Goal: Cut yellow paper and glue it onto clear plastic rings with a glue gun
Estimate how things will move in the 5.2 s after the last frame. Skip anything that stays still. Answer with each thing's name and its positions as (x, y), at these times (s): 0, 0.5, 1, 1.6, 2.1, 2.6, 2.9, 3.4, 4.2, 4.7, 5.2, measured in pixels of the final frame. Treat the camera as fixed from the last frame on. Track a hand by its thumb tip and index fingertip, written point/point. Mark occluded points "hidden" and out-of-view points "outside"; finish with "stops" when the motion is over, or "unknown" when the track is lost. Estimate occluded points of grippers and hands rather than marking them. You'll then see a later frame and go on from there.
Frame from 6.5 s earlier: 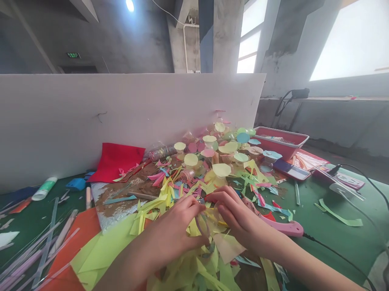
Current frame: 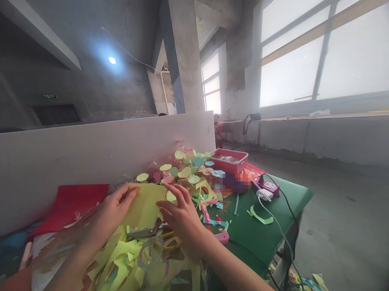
yellow paper sheet: (146, 205) (151, 200) (158, 207) (160, 208) (160, 208) (161, 199) (166, 196) (167, 196) (174, 199) (163, 193) (165, 199)
left hand: (137, 189)/(138, 191) (146, 193)/(148, 190) (160, 207)/(159, 194) (157, 203)/(160, 203) (157, 202)/(155, 210) (153, 198)/(149, 208) (157, 197)/(155, 208) (159, 197)/(157, 207) (160, 201)/(160, 209) (151, 197)/(151, 202) (157, 202)/(153, 213)
right hand: (163, 208)/(156, 206) (165, 204)/(163, 209) (168, 202)/(167, 206) (168, 202)/(170, 199) (166, 204)/(171, 211) (169, 197)/(173, 195) (164, 202)/(167, 213) (164, 204)/(167, 216) (160, 208)/(165, 216) (179, 190)/(182, 200) (182, 188)/(183, 197)

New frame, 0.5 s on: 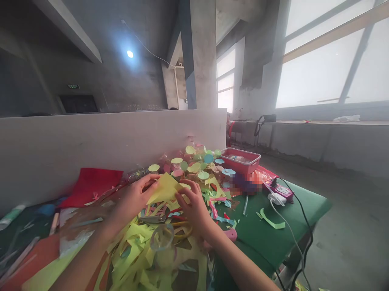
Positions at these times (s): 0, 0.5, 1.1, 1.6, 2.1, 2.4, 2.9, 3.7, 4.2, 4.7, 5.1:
yellow paper sheet: (164, 189) (170, 196) (172, 197) (172, 197) (174, 189) (178, 186) (180, 187) (186, 190) (175, 183) (177, 190) (174, 183)
left hand: (161, 181)/(161, 180) (173, 196)/(171, 184) (170, 192)/(172, 193) (170, 191)/(167, 198) (167, 187)/(163, 195) (171, 186)/(168, 196) (173, 187)/(169, 196) (173, 191)/(172, 198) (165, 186)/(164, 191) (170, 191)/(165, 201) (171, 190)/(167, 198)
right hand: (177, 195)/(175, 199) (180, 192)/(178, 197) (180, 193)/(182, 190) (179, 194)/(183, 202) (182, 188)/(184, 186) (177, 192)/(178, 203) (177, 193)/(178, 206) (174, 197)/(177, 205) (191, 182)/(193, 193) (194, 181)/(194, 189) (178, 192)/(179, 202)

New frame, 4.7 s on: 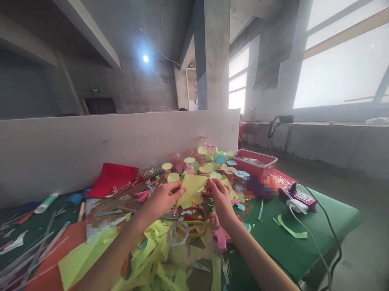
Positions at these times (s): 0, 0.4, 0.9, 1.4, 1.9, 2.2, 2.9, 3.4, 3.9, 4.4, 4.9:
yellow paper sheet: (192, 187) (189, 180) (187, 179) (177, 193) (176, 191) (170, 182) (180, 198) (185, 187) (189, 191) (191, 191) (192, 193)
left hand: (186, 188)/(181, 197) (187, 186)/(183, 194) (188, 189)/(186, 188) (185, 186)/(182, 187) (181, 177)/(178, 182) (167, 167)/(165, 171) (182, 180)/(181, 182) (183, 186)/(186, 182) (189, 193)/(191, 187) (189, 193)/(193, 191) (189, 193)/(192, 193)
right hand: (209, 179)/(208, 188) (194, 189)/(194, 199) (192, 191)/(197, 202) (186, 202)/(194, 211) (189, 197)/(195, 207) (190, 198)/(197, 209) (198, 205)/(183, 198) (194, 197)/(190, 201) (194, 191)/(200, 199) (195, 191)/(202, 199) (199, 186)/(202, 193)

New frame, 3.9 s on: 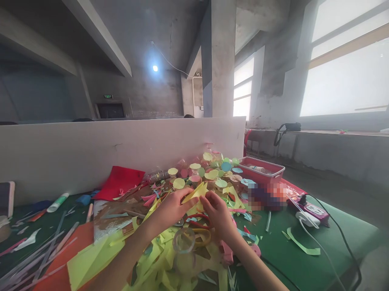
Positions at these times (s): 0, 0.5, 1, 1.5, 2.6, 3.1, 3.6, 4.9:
left hand: (196, 199)/(198, 193) (197, 198)/(200, 197) (196, 199)/(199, 199) (199, 205)/(201, 203) (198, 201)/(196, 211) (199, 199)/(193, 210) (193, 191)/(189, 202) (191, 193)/(193, 201)
right hand: (201, 197)/(207, 206) (202, 198)/(208, 206) (206, 193)/(209, 199) (203, 196)/(208, 201) (205, 193)/(204, 200) (206, 193)/(206, 200) (199, 200)/(202, 208) (197, 200)/(198, 203)

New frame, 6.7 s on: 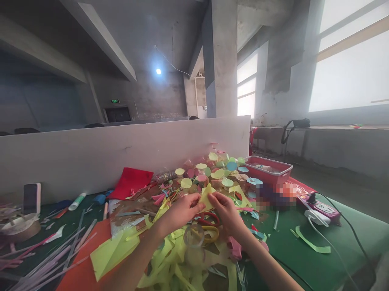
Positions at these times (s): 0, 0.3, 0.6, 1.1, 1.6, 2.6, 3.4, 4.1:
yellow paper sheet: (207, 198) (206, 198) (202, 196) (180, 194) (170, 185) (167, 175) (167, 176) (171, 173)
yellow-handled scissors: (202, 224) (202, 224) (202, 224) (195, 220) (193, 215) (195, 199) (196, 201) (194, 203)
left hand: (206, 204)/(202, 211) (204, 200)/(202, 210) (197, 197)/(197, 204) (180, 198)/(180, 199) (170, 189)/(169, 193) (170, 184)/(169, 182) (170, 185)/(167, 183) (172, 183)/(171, 186)
right hand: (209, 195)/(211, 206) (210, 195)/(213, 207) (216, 190)/(215, 203) (205, 227)/(204, 225) (205, 228)/(201, 220) (189, 205)/(198, 207) (191, 209)/(198, 212) (189, 214)/(198, 216)

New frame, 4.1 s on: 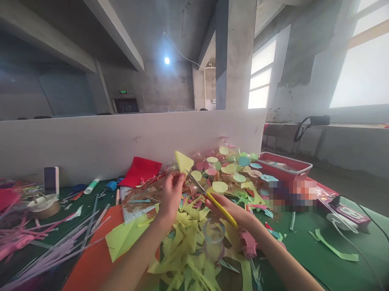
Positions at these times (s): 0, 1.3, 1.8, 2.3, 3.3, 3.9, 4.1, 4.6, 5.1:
yellow paper sheet: (184, 163) (190, 170) (193, 172) (193, 175) (194, 179) (196, 181) (196, 181) (193, 184) (181, 188)
yellow-handled scissors: (208, 195) (209, 196) (209, 195) (208, 196) (208, 197) (209, 198) (209, 197) (209, 196) (215, 189)
left hand: (185, 174)/(183, 177) (195, 182)/(191, 185) (197, 184)/(194, 187) (197, 183)/(195, 188) (195, 184)/(194, 190) (196, 184)/(194, 192) (196, 185)/(195, 191) (194, 185)/(192, 192) (185, 188)/(182, 191)
right hand: (203, 206)/(211, 208) (202, 204)/(211, 209) (200, 203)/(211, 207) (200, 204)/(208, 207) (200, 204)/(210, 210) (199, 203)/(210, 212) (199, 203)/(211, 214) (201, 204)/(215, 215) (208, 193)/(219, 206)

